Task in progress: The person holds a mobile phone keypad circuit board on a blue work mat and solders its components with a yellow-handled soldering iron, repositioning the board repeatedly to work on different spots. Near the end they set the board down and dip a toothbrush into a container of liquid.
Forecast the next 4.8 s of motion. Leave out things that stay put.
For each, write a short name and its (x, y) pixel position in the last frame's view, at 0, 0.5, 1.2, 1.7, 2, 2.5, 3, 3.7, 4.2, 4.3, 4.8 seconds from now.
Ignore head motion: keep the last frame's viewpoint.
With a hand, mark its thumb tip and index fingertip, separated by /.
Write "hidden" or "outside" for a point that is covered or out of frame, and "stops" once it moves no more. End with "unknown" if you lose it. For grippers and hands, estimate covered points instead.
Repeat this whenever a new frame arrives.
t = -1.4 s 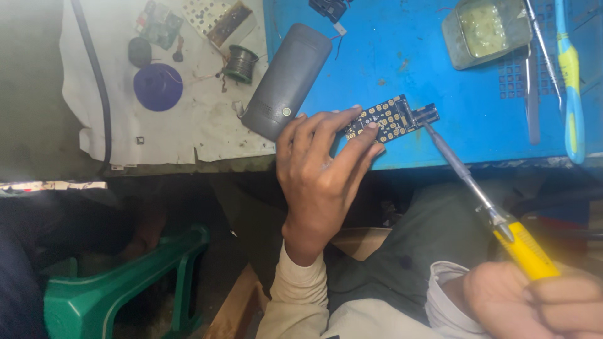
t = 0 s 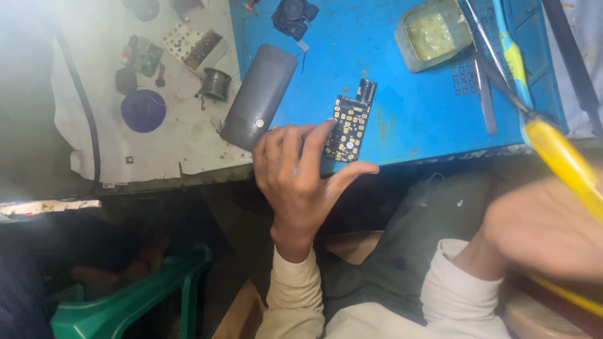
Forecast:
yellow-handled soldering iron: (546, 139) (482, 114) (455, 107) (465, 84) (459, 12) (473, 81) (466, 90) (448, 73) (436, 80) (435, 84) (494, 142)
left hand: (374, 162)/(326, 124) (366, 155)/(329, 125) (367, 152)/(329, 122) (368, 148)/(332, 118) (369, 148)/(333, 116) (374, 147)/(338, 117) (371, 144)/(336, 113) (338, 128)/(328, 116) (324, 113)/(305, 98) (315, 128)/(299, 110) (468, 218)/(478, 199)
right hand: (563, 204)/(586, 191) (498, 186)/(476, 155) (458, 213)/(468, 203) (459, 128)/(483, 115) (405, 86)/(469, 14) (460, 134)/(491, 112) (469, 139)/(485, 127) (453, 112)/(465, 106) (446, 118)/(456, 112) (446, 123)/(455, 114) (487, 202)/(510, 201)

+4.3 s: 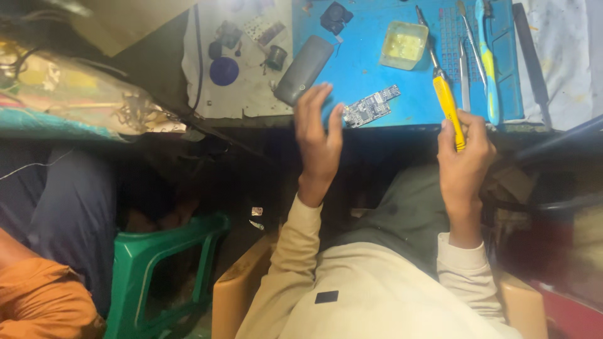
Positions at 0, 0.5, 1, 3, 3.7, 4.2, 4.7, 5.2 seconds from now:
yellow-handled soldering iron: (442, 90) (481, 138) (467, 148) hidden hidden hidden hidden hidden
blue and yellow toothbrush: (487, 59) (487, 59) (487, 59) (487, 59) (486, 60) (523, 58) (410, 154) (406, 132)
left hand: (340, 109)/(330, 93) (452, 194)/(463, 182) (474, 191)/(475, 182) (375, 198)/(375, 172) (356, 193)/(352, 172) (363, 157)/(359, 143) (361, 137)/(347, 115) (365, 139)/(351, 116)
right hand: (447, 123)/(456, 116) (473, 189)/(492, 189) (469, 199)/(488, 184) (555, 117)/(573, 102) (498, 107)/(501, 105) (509, 106)/(517, 108) (421, 192)/(421, 167) (422, 176)/(418, 146)

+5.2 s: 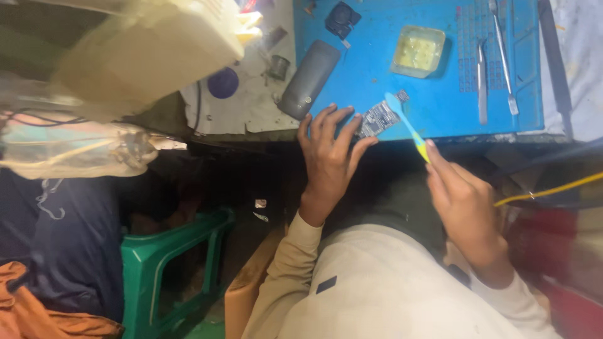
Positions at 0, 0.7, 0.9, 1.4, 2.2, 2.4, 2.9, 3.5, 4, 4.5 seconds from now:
phone keypad circuit board: (378, 118) (381, 108) (383, 107) (384, 108) (387, 115) (388, 116) (387, 109) stops
blue and yellow toothbrush: (419, 143) (416, 155) (438, 137) (412, 131) (407, 137) (408, 139) (394, 156) (416, 150) (422, 138) (448, 136)
left hand: (373, 141)/(359, 118) (372, 122)/(361, 102) (368, 125)/(360, 105) (371, 125)/(365, 105) (374, 122)/(371, 103) (372, 127)/(370, 103) (368, 130)/(366, 99) (374, 130)/(364, 100) (374, 129)/(365, 101) (370, 129)/(374, 101)
right hand: (432, 178)/(429, 148) (428, 192)/(425, 162) (437, 174)/(435, 145) (420, 175)/(419, 145) (416, 182)/(416, 150) (417, 178)/(414, 149) (412, 189)/(410, 161) (428, 179)/(428, 153) (429, 169)/(429, 147) (446, 162)/(451, 137)

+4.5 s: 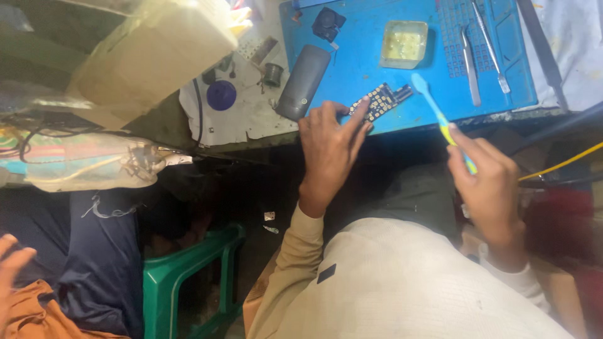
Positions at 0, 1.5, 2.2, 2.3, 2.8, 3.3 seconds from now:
blue and yellow toothbrush: (443, 123) (437, 126) (440, 67) (439, 66) (447, 59) (449, 53)
right hand: (445, 150)/(446, 125) (439, 157)/(437, 131) (456, 95)/(453, 70) (453, 90)/(450, 66) (466, 78)/(464, 58) (468, 67)/(463, 50)

